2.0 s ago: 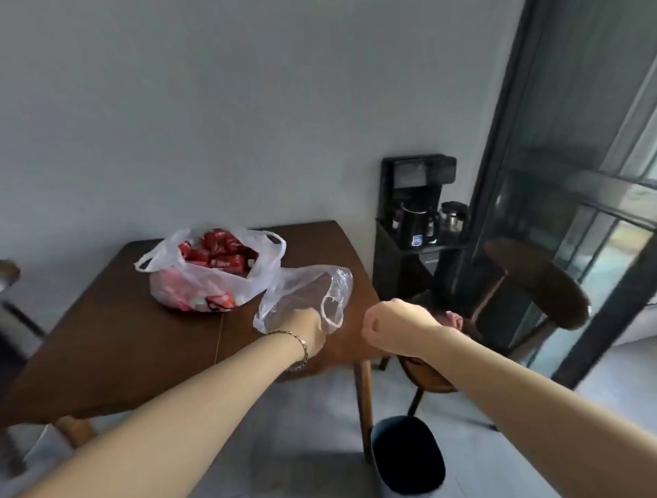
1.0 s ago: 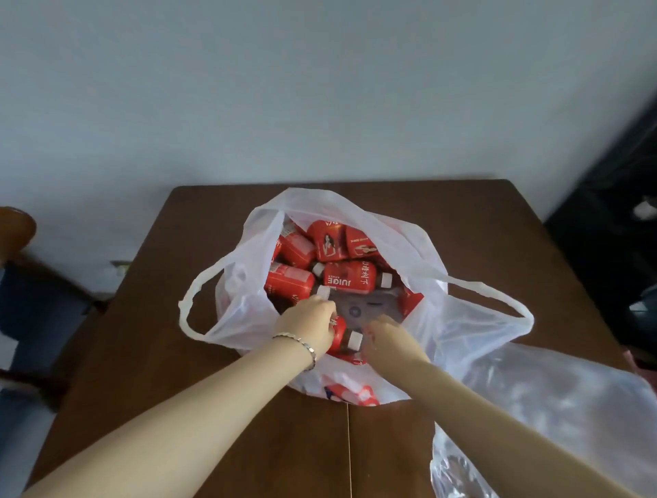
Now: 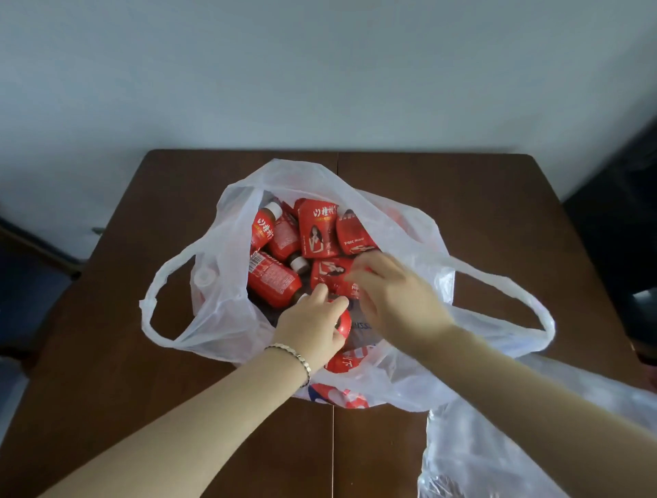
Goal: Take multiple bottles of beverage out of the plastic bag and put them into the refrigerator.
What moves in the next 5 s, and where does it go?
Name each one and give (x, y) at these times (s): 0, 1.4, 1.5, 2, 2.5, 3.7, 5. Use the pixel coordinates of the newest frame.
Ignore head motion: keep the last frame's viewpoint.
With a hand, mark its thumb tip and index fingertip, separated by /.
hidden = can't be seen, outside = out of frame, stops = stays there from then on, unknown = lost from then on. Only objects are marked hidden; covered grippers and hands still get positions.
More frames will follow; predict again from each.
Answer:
red juice bottle with white cap: (338, 327) (334, 323) (334, 323) hidden hidden (328, 355) hidden
red juice bottle with white cap: (354, 232) (374, 262) (372, 265) (363, 325) (375, 337) (376, 337) hidden
left hand: (341, 319)/(346, 293) (357, 306)/(338, 282) (354, 302)/(338, 287) (369, 338)/(354, 297) (376, 328)/(366, 297) (369, 322)/(356, 289) unknown
right hand: (364, 281)/(350, 279) (368, 257)/(372, 242) (365, 268)/(368, 251) (336, 316)/(344, 307) (386, 302)/(364, 288) (397, 286)/(407, 268) unknown

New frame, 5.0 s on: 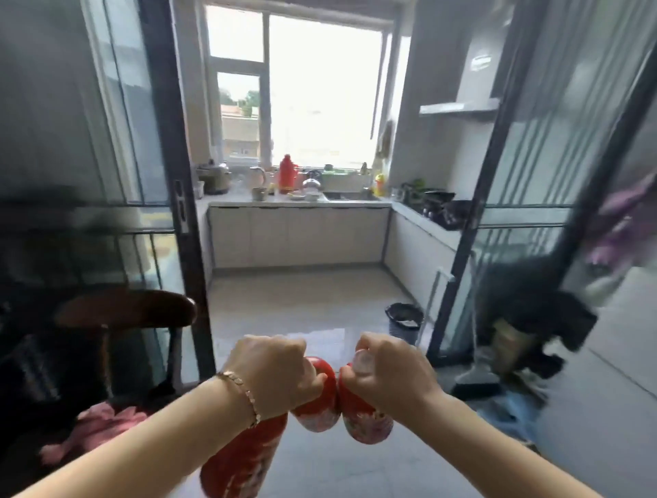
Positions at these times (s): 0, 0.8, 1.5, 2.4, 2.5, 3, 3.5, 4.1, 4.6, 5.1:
red juice bottle with white cap: (243, 452) (605, 262) outside outside outside outside outside outside outside outside
red juice bottle with white cap: (317, 395) outside outside outside outside outside outside outside outside outside
red juice bottle with white cap: (365, 406) outside outside outside outside outside stops
left hand: (327, 361)/(305, 349) outside outside outside outside outside outside outside outside outside
right hand: (342, 360)/(355, 352) outside outside outside outside outside outside outside outside outside

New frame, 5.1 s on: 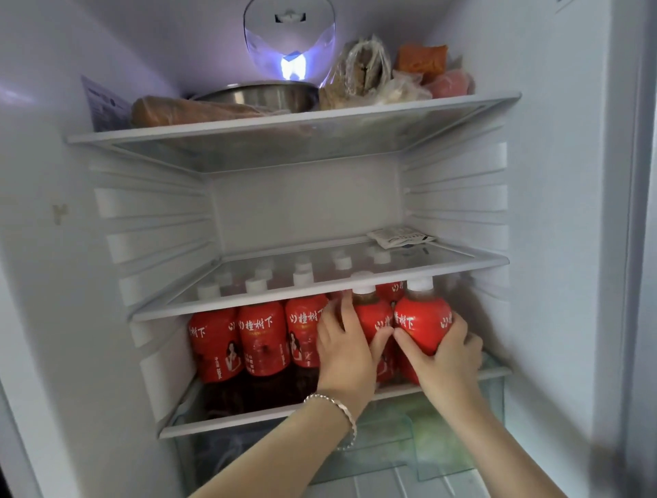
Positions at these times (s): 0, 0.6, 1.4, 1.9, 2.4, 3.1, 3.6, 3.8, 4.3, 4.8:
red juice bottle with white cap: (372, 327) (357, 321) (357, 321) hidden hidden hidden hidden hidden hidden hidden
red juice bottle with white cap: (422, 327) (395, 309) (409, 319) hidden hidden hidden hidden hidden hidden hidden
left hand: (386, 312)/(347, 290) (323, 368)/(322, 312) (279, 376)/(285, 364) unknown
right hand: (392, 333)/(441, 307) (338, 341)/(424, 285) (322, 380)/(328, 390) unknown

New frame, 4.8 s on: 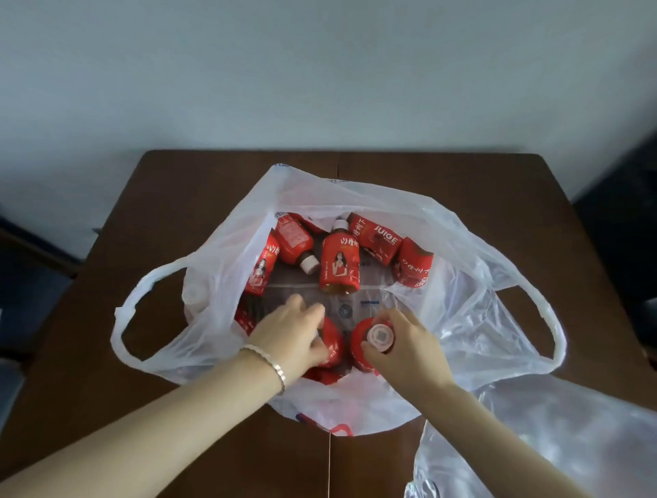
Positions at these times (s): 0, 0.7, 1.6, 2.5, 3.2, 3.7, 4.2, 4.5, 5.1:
red juice bottle with white cap: (326, 343) hidden hidden (333, 360) (374, 479) hidden hidden hidden hidden
red juice bottle with white cap: (370, 343) (378, 348) (381, 334) (380, 334) outside hidden hidden hidden hidden
red juice bottle with white cap: (413, 263) (413, 263) (413, 263) (420, 294) outside hidden hidden hidden hidden
left hand: (326, 330)/(321, 313) (379, 367)/(397, 316) (371, 349)/(377, 309) (369, 322)/(356, 289) outside/(649, 398) unknown
right hand: (362, 339)/(372, 325) (404, 344)/(386, 312) (482, 246)/(471, 237) (418, 280)/(429, 261) outside unknown

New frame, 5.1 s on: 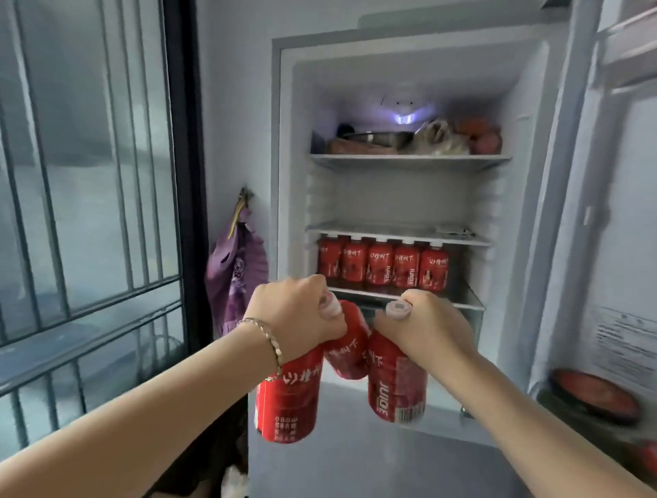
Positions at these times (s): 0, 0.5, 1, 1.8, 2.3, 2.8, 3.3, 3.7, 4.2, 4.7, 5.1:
red juice bottle with white cap: (289, 390) (333, 228) (340, 219) (333, 213) (340, 206) stops
red juice bottle with white cap: (347, 339) (364, 199) (372, 208) (365, 208) (365, 207) (367, 204) stops
red juice bottle with white cap: (397, 370) (393, 210) (399, 212) (400, 209) (400, 209) (400, 209) (400, 209) (398, 210) (392, 208) (387, 207) (385, 199)
left hand: (343, 305)/(322, 298) (366, 182)/(353, 176) (381, 183)/(370, 176) (352, 169)/(342, 183) (353, 201)/(336, 173) (355, 206)/(335, 192) (343, 216)/(334, 201) (373, 212)/(380, 196) (364, 218)/(376, 203) (362, 218)/(374, 196) (355, 205)/(354, 209)
right hand: (376, 309)/(399, 326) (396, 174)/(407, 188) (390, 194)/(403, 174) (354, 204)/(375, 187) (352, 206)/(378, 185) (355, 212)/(382, 191) (360, 218)/(364, 217) (386, 203)/(414, 186) (387, 218)/(396, 217) (389, 219)/(393, 218) (369, 221)/(374, 227)

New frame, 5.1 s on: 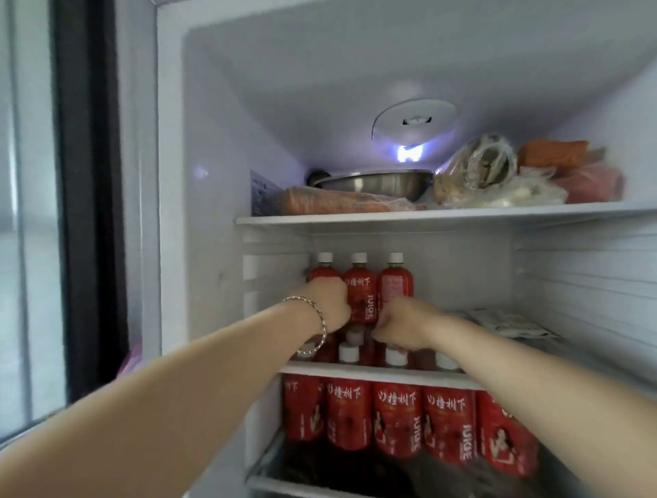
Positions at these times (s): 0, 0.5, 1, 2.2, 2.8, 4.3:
right hand: (371, 332)/(382, 345) outside unknown

